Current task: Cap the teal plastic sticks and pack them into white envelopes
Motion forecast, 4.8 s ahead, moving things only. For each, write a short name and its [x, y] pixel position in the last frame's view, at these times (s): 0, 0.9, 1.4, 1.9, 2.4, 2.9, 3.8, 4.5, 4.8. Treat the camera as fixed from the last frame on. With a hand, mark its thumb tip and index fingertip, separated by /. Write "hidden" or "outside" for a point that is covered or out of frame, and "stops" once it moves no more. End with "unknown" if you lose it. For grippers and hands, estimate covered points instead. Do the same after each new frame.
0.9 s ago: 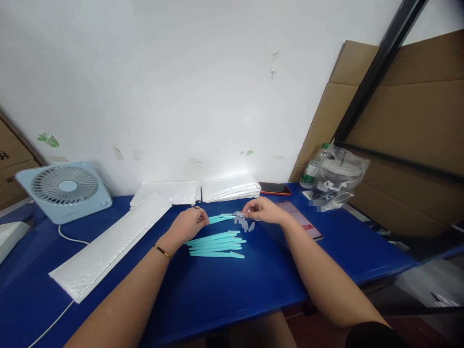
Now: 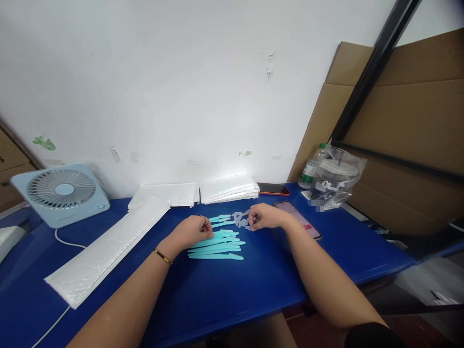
left hand: [214, 234]/[210, 237] [215, 225]/[213, 226] [206, 234]/[204, 235] [209, 226]/[207, 228] [212, 227]/[211, 224] [212, 233]/[209, 237] [211, 228]/[209, 232] [211, 226]/[208, 229] [210, 228]/[209, 224]
right hand: [253, 231]/[253, 228] [232, 224]/[231, 222] [249, 225]/[248, 222] [238, 225]/[237, 222] [243, 209]/[242, 209] [253, 224]/[253, 224] [238, 229]/[237, 228] [236, 227]/[236, 225] [247, 209]/[245, 210]

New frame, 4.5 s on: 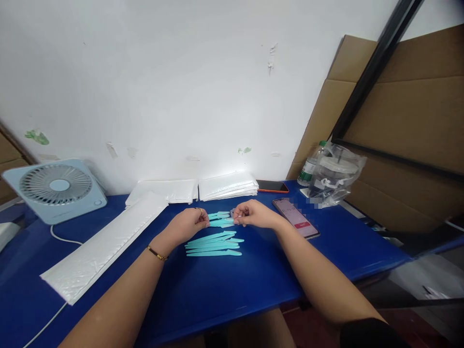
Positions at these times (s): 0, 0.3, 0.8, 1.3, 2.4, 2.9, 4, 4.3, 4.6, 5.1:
left hand: [209, 223]/[206, 226] [208, 225]/[207, 221] [211, 227]/[209, 229] [209, 212]/[208, 213] [209, 216]/[208, 219] [208, 218]/[208, 220] [210, 234]/[208, 236] [213, 230]/[209, 233] [210, 223]/[209, 217] [215, 236]/[212, 242]
right hand: [234, 224]/[234, 222] [246, 207]/[243, 207] [256, 214]/[252, 210] [243, 200]/[243, 199] [252, 193]/[259, 188] [254, 191]/[258, 184] [240, 221]/[236, 219] [234, 223]/[230, 221] [238, 211]/[235, 209] [245, 216]/[242, 217]

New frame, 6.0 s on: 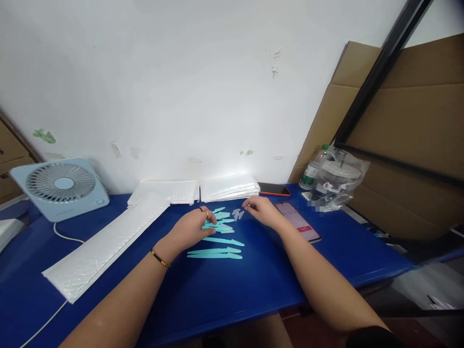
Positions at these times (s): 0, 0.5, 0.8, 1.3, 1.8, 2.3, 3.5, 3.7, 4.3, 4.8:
left hand: [215, 230]/[216, 224] [213, 227]/[211, 229] [209, 222]/[206, 223] [208, 221]/[208, 223] [215, 246]/[213, 250] [210, 221]/[208, 223] [213, 222]/[210, 226] [213, 222]/[211, 225] [212, 235]/[208, 212] [208, 236]/[211, 231]
right hand: [246, 209]/[242, 209] [249, 218]/[246, 217] [251, 222]/[246, 220] [238, 222]/[235, 222] [242, 216]/[240, 216] [239, 212]/[236, 214] [240, 212]/[238, 214] [237, 215]/[234, 215] [225, 231]/[221, 211] [228, 237]/[222, 228]

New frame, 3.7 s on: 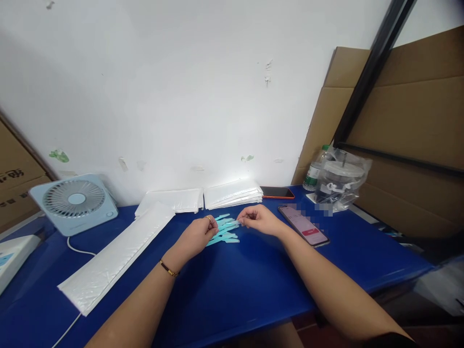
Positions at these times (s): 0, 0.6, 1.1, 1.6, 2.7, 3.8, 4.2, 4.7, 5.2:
bunch of teal plastic sticks: [223, 232] [221, 229] [224, 236] [210, 235] [239, 269] [243, 233] [261, 236] [258, 231] [246, 228]
white padded envelope: [118, 256] [118, 256] [118, 256] [118, 256] [118, 256] [160, 239] [203, 271] [206, 248] [200, 242]
left hand: [218, 229]/[216, 232] [218, 242]/[213, 219] [214, 244]/[216, 238] [226, 227]/[223, 238] [223, 249]/[226, 247] [158, 224]/[165, 212] [220, 278]/[208, 230] [203, 266]/[213, 224] [195, 259]/[209, 220]
right hand: [241, 221]/[239, 222] [230, 238]/[225, 218] [234, 243]/[228, 235] [191, 223]/[204, 221] [229, 281]/[235, 273] [251, 237]/[252, 232] [272, 237]/[273, 233] [271, 229]/[269, 225] [261, 224]/[258, 223]

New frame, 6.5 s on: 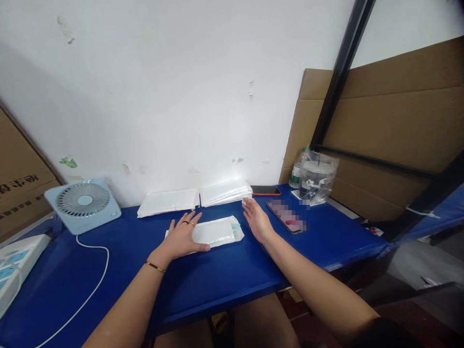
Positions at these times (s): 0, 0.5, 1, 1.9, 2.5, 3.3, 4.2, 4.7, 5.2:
white padded envelope: [206, 234] [203, 237] [201, 239] [202, 239] [204, 238] [207, 230] [167, 189] [168, 197] [168, 197]
left hand: [208, 246]/[202, 214] [175, 220]/[176, 218] [170, 218]/[173, 218] [179, 222]/[175, 218] [196, 236]/[189, 224] [190, 235]/[195, 230] [141, 212]/[147, 211] [160, 202]/[163, 200] [164, 206]/[164, 204]
right hand: [253, 200]/[243, 196] [238, 208]/[229, 207] [237, 211]/[229, 210] [238, 231]/[241, 235] [221, 251]/[222, 223] [227, 227]/[224, 223] [195, 182]/[194, 183] [221, 185]/[218, 179] [242, 188]/[239, 188]

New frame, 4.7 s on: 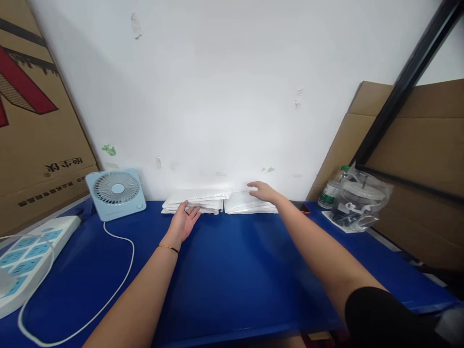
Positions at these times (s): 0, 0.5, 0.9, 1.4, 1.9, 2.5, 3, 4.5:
white padded envelope: [250, 200] [252, 199] [252, 234] [256, 230] [254, 225] [256, 214] [242, 210] [168, 234]
left hand: [188, 200]/[190, 199] [193, 206]/[191, 203] [219, 223]/[209, 210] [228, 240]/[231, 218] [231, 215]/[236, 198] [243, 197]/[246, 173] [223, 190]/[231, 165] [136, 241]/[139, 221]
right hand: [250, 192]/[246, 186] [273, 199]/[268, 198] [277, 234]/[270, 227] [297, 214]/[291, 210] [299, 214]/[291, 209] [297, 215]/[290, 212] [294, 217]/[287, 214] unknown

